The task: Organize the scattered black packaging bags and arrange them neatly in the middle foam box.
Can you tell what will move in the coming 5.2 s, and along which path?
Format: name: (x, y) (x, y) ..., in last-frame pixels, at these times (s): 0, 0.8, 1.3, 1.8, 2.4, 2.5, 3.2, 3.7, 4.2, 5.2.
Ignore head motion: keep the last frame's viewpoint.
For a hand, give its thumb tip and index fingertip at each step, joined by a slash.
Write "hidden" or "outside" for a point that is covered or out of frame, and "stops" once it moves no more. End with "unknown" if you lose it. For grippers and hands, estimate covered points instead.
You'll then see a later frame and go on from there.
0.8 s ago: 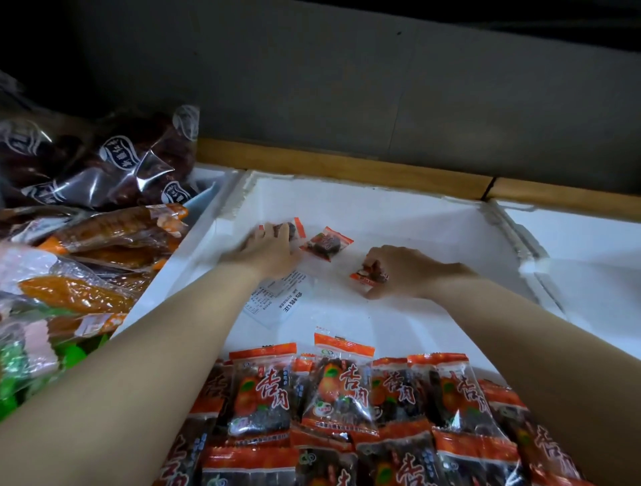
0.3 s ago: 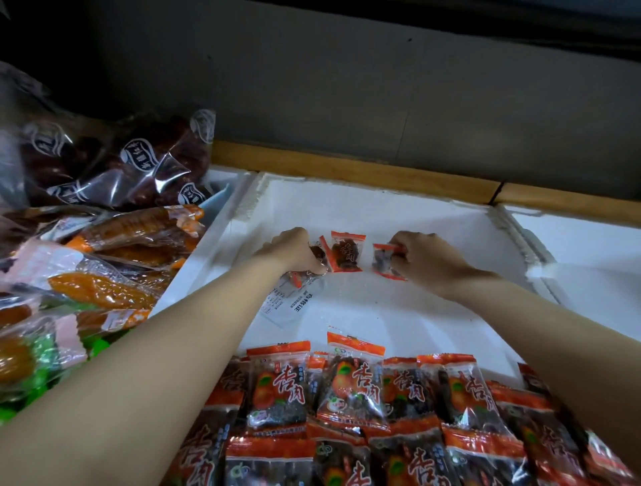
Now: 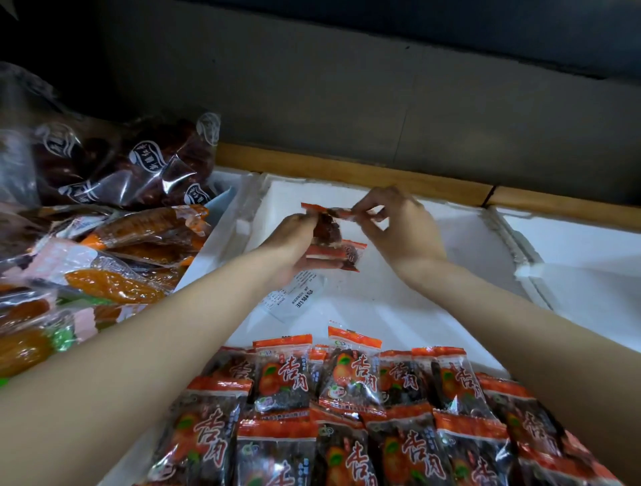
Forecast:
black snack packet with orange edges: (316, 257) (302, 248) (298, 255) (157, 345) hidden hidden hidden outside (374, 481) outside
black snack packet with orange edges: (348, 255) (342, 263) (376, 258) (421, 422) outside outside outside stops
black snack packet with orange edges: (325, 226) (310, 220) (316, 236) (249, 310) outside hidden hidden (545, 448) (474, 438) outside
left hand: (317, 208)/(336, 225) (321, 222)/(308, 221) (320, 239)/(309, 232) (269, 335)/(251, 297) unknown
right hand: (359, 212)/(353, 207) (331, 271)/(349, 254) (375, 254)/(390, 238) (408, 355)/(404, 357) outside outside/(257, 485) unknown

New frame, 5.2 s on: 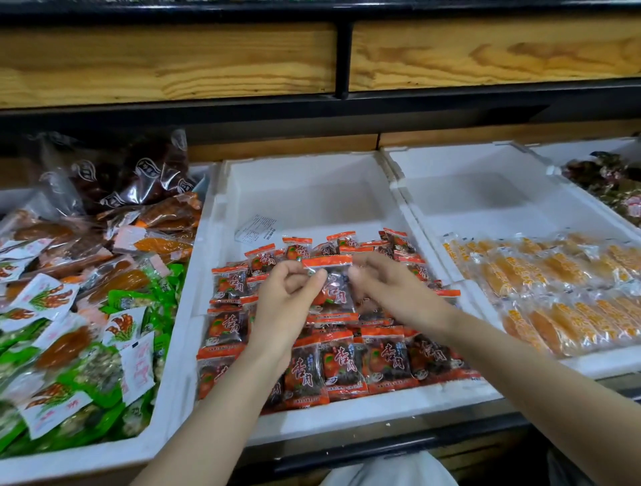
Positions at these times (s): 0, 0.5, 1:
black snack packet with orange edges: (330, 288) (388, 330) (370, 299)
left hand: (323, 268)/(315, 266) (362, 357)/(359, 316) (335, 379)/(323, 344)
right hand: (345, 270)/(340, 262) (399, 323)/(397, 318) (376, 295)/(378, 263)

